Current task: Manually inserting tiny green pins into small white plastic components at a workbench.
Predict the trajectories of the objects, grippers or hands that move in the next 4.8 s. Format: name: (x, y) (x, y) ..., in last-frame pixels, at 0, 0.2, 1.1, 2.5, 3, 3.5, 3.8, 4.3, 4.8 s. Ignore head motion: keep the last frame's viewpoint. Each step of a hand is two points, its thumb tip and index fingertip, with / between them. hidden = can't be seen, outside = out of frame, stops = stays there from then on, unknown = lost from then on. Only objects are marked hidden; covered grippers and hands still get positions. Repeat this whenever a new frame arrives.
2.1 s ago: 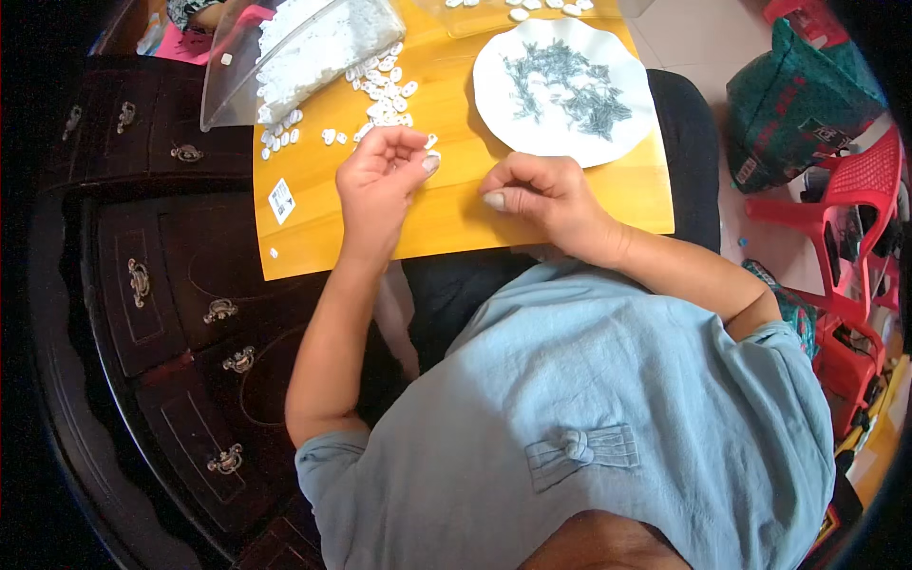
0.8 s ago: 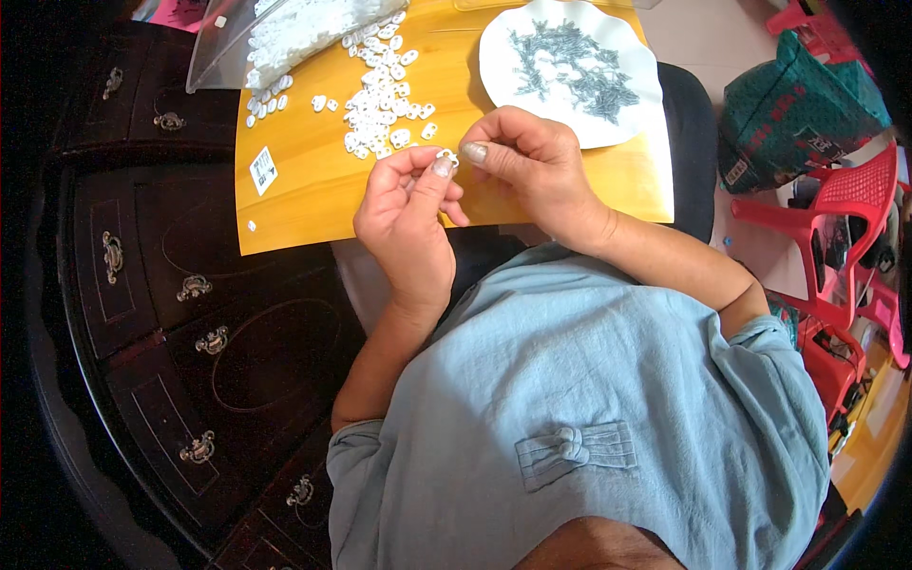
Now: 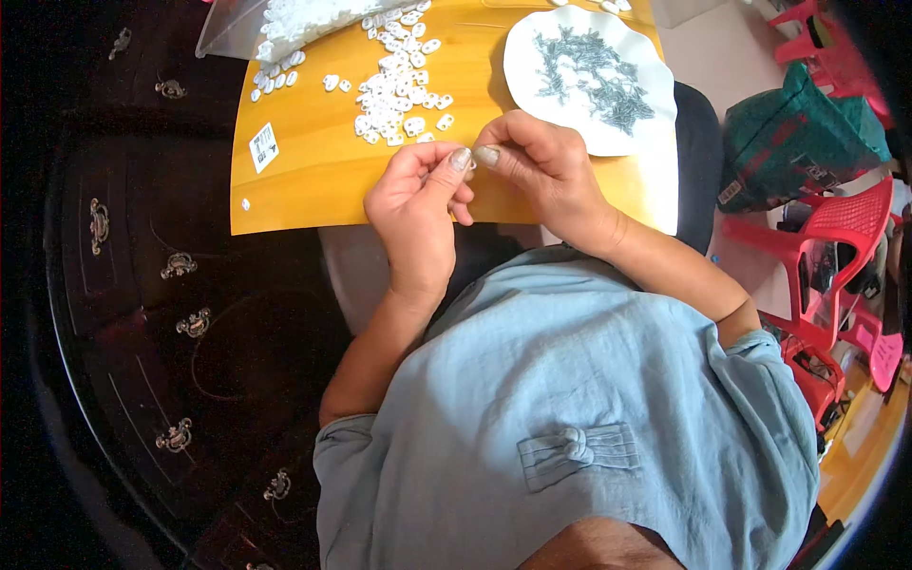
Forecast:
small white plastic insert: (466, 164) (463, 164) (452, 195) (473, 184) (459, 173) (463, 173) stops
left hand: (459, 154)/(458, 152) (453, 160)/(459, 156) (446, 210)/(439, 184) (475, 191)/(464, 191) (449, 173)/(451, 171) (456, 174)/(456, 173) stops
right hand: (487, 152)/(492, 153) (482, 156)/(488, 157) (518, 157)/(516, 156) (480, 167)/(476, 167) (486, 164)/(481, 167) (482, 166)/(489, 165) stops

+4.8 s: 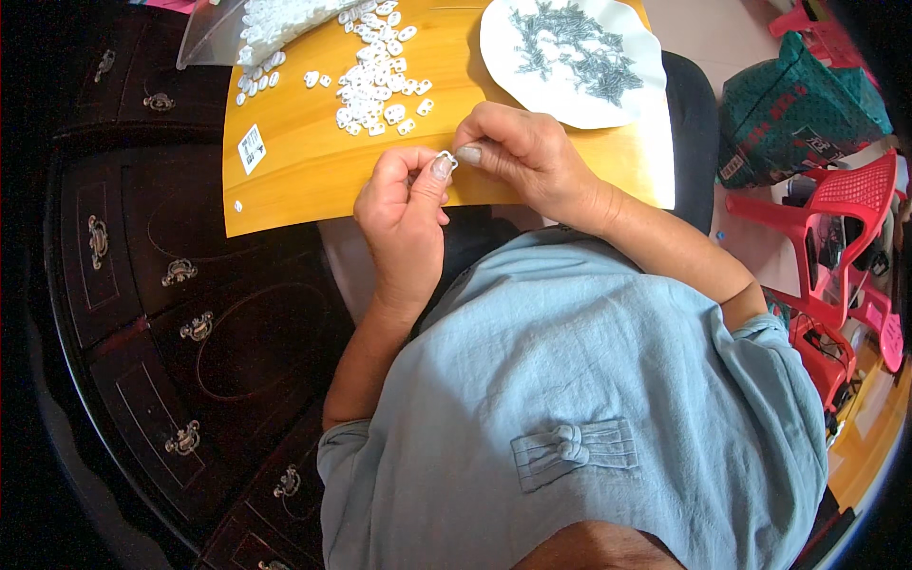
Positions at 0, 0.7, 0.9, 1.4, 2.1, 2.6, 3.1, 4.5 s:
small white plastic insert: (447, 160) (419, 169) (416, 172) (405, 163) (364, 96) (366, 90) (406, 87) (434, 126)
white oval two-hole plastic shell: hidden hidden hidden hidden hidden (404, 155) (426, 153) (449, 100)
left hand: (441, 161)/(441, 159) (414, 171)/(418, 174) (413, 171)/(417, 174) (388, 160)/(400, 164) (347, 102)/(358, 96) (346, 97)/(362, 88) (385, 92)/(395, 85) (421, 126)/(423, 125)
right hand: (466, 151)/(469, 148) (435, 167)/(438, 161) (423, 165)/(431, 162) (421, 24)/(423, 18) (416, 166)/(400, 159) (413, 168)/(401, 143) (434, 159)/(431, 154) (466, 100)/(461, 114)

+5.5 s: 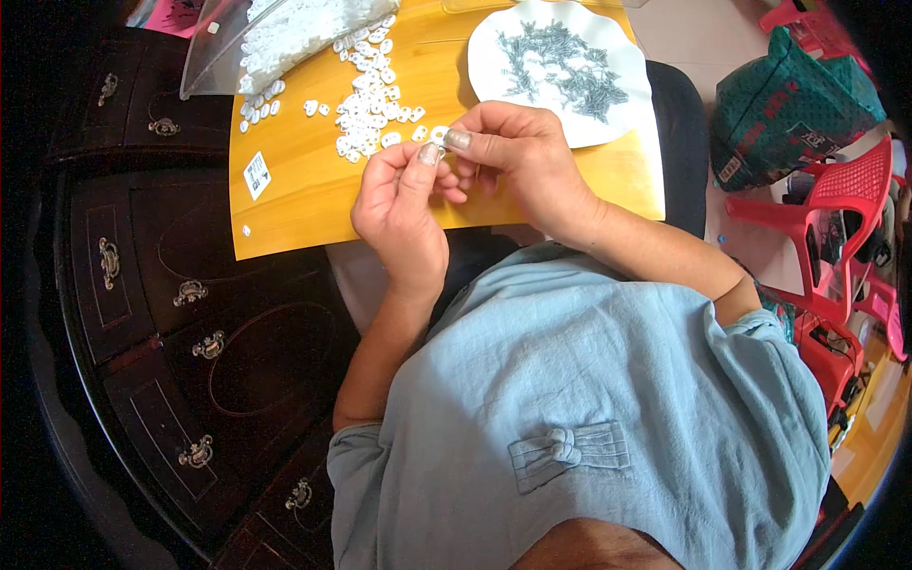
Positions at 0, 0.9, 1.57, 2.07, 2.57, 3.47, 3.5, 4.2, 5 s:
small white plastic insert: (435, 151) (439, 175) (431, 180) (429, 175) (427, 171) (417, 157) stops
white oval two-hole plastic shell: (440, 137) (442, 161) (440, 169) (439, 167) (446, 151) (420, 169) (415, 171) (380, 166) hidden
left hand: (422, 150)/(426, 150) (451, 182)/(435, 145) (440, 185)/(429, 157) unknown
right hand: (457, 134)/(452, 148) (458, 157)/(456, 175) (454, 167)/(450, 182) (453, 161)/(450, 177) (460, 148)/(458, 164) (441, 47)/(441, 38) (440, 46)/(442, 38) (421, 59)/(395, 52) (441, 188)/(436, 174)

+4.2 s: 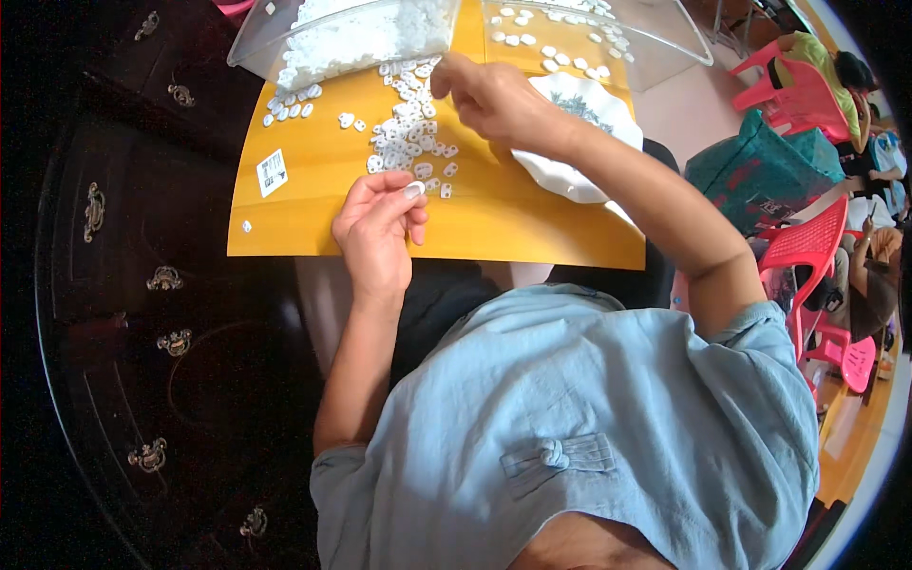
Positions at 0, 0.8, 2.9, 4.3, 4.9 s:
white oval two-hole plastic shell: (415, 188) hidden (399, 202) (439, 204) (458, 166)
left hand: (405, 190)/(406, 180) (432, 169)/(429, 159) (396, 207)/(398, 198) (433, 199)/(443, 192) (452, 159)/(462, 154)
right hand: (467, 102)/(448, 89) (469, 218)/(468, 205) (478, 232)/(476, 224) (482, 203)/(478, 193) (499, 183)/(493, 176)

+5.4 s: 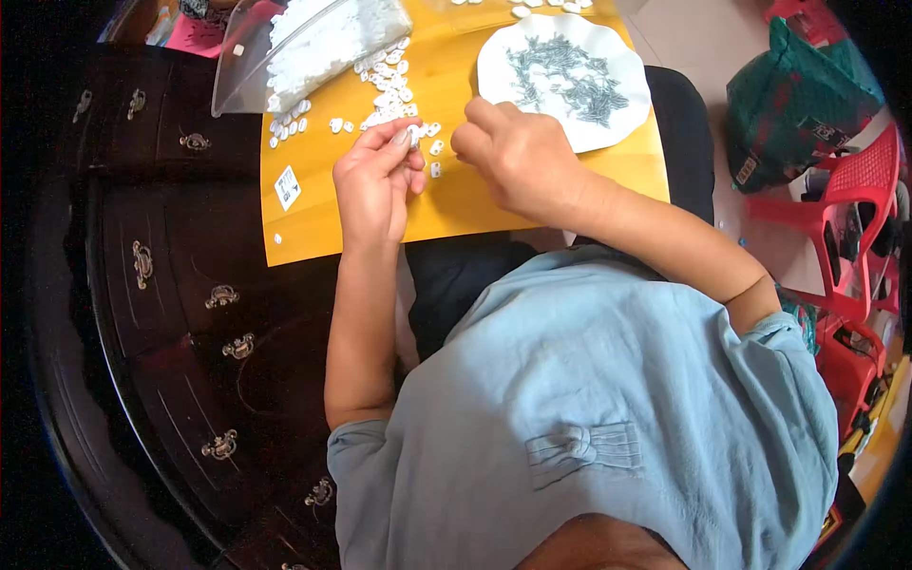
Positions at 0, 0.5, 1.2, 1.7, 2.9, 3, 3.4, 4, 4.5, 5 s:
small white plastic insert: (435, 168) (435, 168) (435, 168) (435, 168) (435, 168) (431, 167) (444, 174) (442, 181) (449, 187) (455, 192)
white oval two-hole plastic shell: (413, 135) (398, 170) (410, 162) (459, 160) stops
left hand: (404, 133)/(417, 122) (388, 172)/(395, 161) (403, 170)/(406, 159) (455, 164)/(452, 158) (433, 178)/(425, 160) (435, 174)/(428, 159) (433, 174)/(433, 179) (431, 184)/(440, 179) (439, 189)/(445, 185) (444, 194)/(446, 185)
right hand: (482, 153)/(475, 147) (447, 92)/(430, 81) (423, 168)/(432, 160) (479, 161)/(487, 158) (481, 196)/(479, 189) (481, 196)/(480, 190) (481, 177)/(478, 175) (465, 173)/(461, 174) (465, 181)/(470, 178) (470, 185)/(471, 178)

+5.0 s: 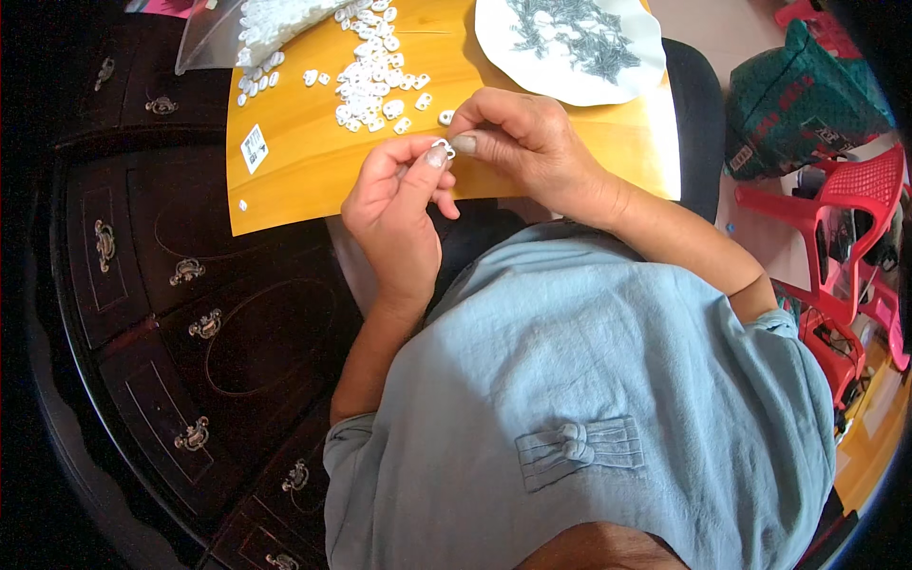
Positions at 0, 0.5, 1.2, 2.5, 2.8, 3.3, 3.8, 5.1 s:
small white plastic insert: (445, 148) (446, 145) (448, 147) (446, 147) (450, 147) (443, 164) (437, 158) (426, 163)
left hand: (431, 150)/(433, 140) (436, 144)/(435, 137) (444, 150)/(441, 142) (435, 147)/(435, 141) (438, 151)/(442, 150) (446, 166)/(447, 174) (426, 160)/(433, 165) (414, 164)/(425, 168)
right hand: (462, 142)/(463, 134) (465, 136)/(465, 138) (465, 143)/(472, 137) (464, 140)/(456, 144) (465, 139)/(461, 141) (457, 159)/(462, 163) (457, 149)/(454, 147) (462, 122)/(466, 115)

